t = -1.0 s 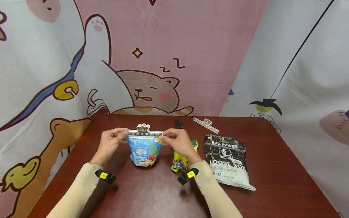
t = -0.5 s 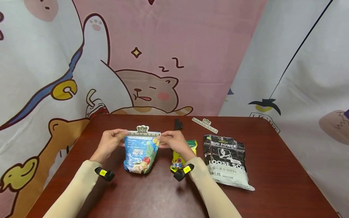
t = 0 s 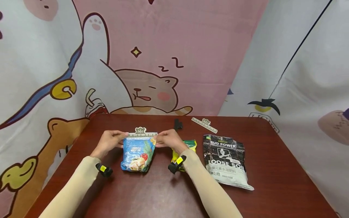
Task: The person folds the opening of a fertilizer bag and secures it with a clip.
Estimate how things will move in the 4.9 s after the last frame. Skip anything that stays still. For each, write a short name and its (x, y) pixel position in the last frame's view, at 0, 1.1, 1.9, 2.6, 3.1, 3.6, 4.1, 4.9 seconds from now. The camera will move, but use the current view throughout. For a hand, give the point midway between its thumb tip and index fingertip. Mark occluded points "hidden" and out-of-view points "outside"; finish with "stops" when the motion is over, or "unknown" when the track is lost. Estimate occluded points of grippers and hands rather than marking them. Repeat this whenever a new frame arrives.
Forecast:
blue fertilizer bag with a white clip: (139, 152) (134, 155) (131, 154) stops
left hand: (131, 135) (128, 141) (130, 129) (156, 127) (171, 135) (176, 143) (175, 144) (175, 141)
right hand: (157, 138) (155, 143) (166, 135) (193, 133) (200, 138) (199, 142) (198, 144) (198, 142)

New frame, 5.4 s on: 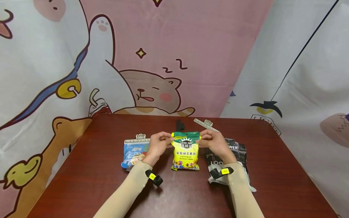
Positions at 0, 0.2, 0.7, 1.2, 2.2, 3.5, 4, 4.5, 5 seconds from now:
left hand: (177, 138) (177, 138) (177, 137) (177, 139) (179, 140) (180, 142) (180, 143) (180, 145) (188, 147)
right hand: (201, 140) (202, 139) (203, 140) (204, 142) (201, 141) (198, 141) (198, 144) (198, 146) (192, 147)

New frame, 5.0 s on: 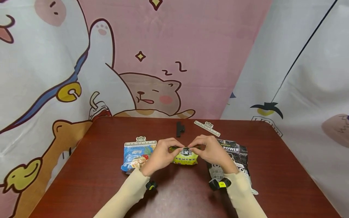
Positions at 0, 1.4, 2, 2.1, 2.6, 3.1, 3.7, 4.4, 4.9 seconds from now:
left hand: (188, 149) (186, 149) (184, 148) (184, 148) (182, 148) (180, 148) (178, 149) stops
right hand: (192, 150) (194, 149) (196, 149) (196, 148) (197, 148) (199, 149) (201, 148) stops

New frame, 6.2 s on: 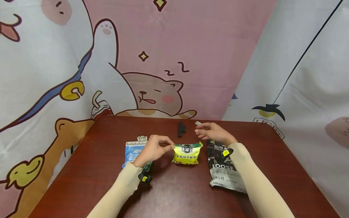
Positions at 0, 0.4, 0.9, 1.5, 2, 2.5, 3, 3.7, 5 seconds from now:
black clip: (181, 129) (181, 129) (181, 129) (181, 129) (182, 131) (187, 131) (189, 132) (195, 131) (198, 131)
right hand: (200, 130) (195, 129) (189, 129) (188, 130) (189, 130) (193, 129) (193, 129) (200, 127) (206, 129)

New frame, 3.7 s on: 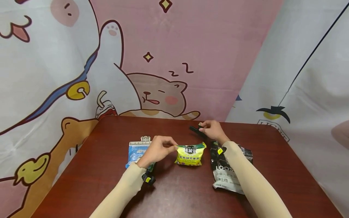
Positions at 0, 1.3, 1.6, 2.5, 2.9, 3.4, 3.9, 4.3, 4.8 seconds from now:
black clip: (198, 131) (202, 132) (202, 132) (193, 137) (190, 141) (187, 143) stops
right hand: (204, 128) (209, 130) (210, 130) (200, 135) (197, 138) (194, 140) (193, 142) (190, 142) (196, 144)

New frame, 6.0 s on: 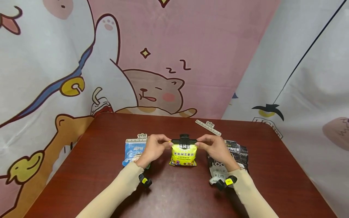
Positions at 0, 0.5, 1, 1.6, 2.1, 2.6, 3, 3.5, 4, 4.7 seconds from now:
yellow and green fertilizer bag: (184, 154) (180, 154) (177, 154) (174, 157) stops
black clip: (184, 140) (180, 139) (177, 138) (173, 141) stops
left hand: (176, 143) (172, 141) (169, 142) (165, 146) (166, 145) (168, 143) (173, 135) (188, 128) (206, 132) (211, 138)
right hand: (199, 144) (194, 142) (190, 141) (187, 145) (187, 146) (188, 144) (193, 136) (214, 129) (238, 132) (255, 143)

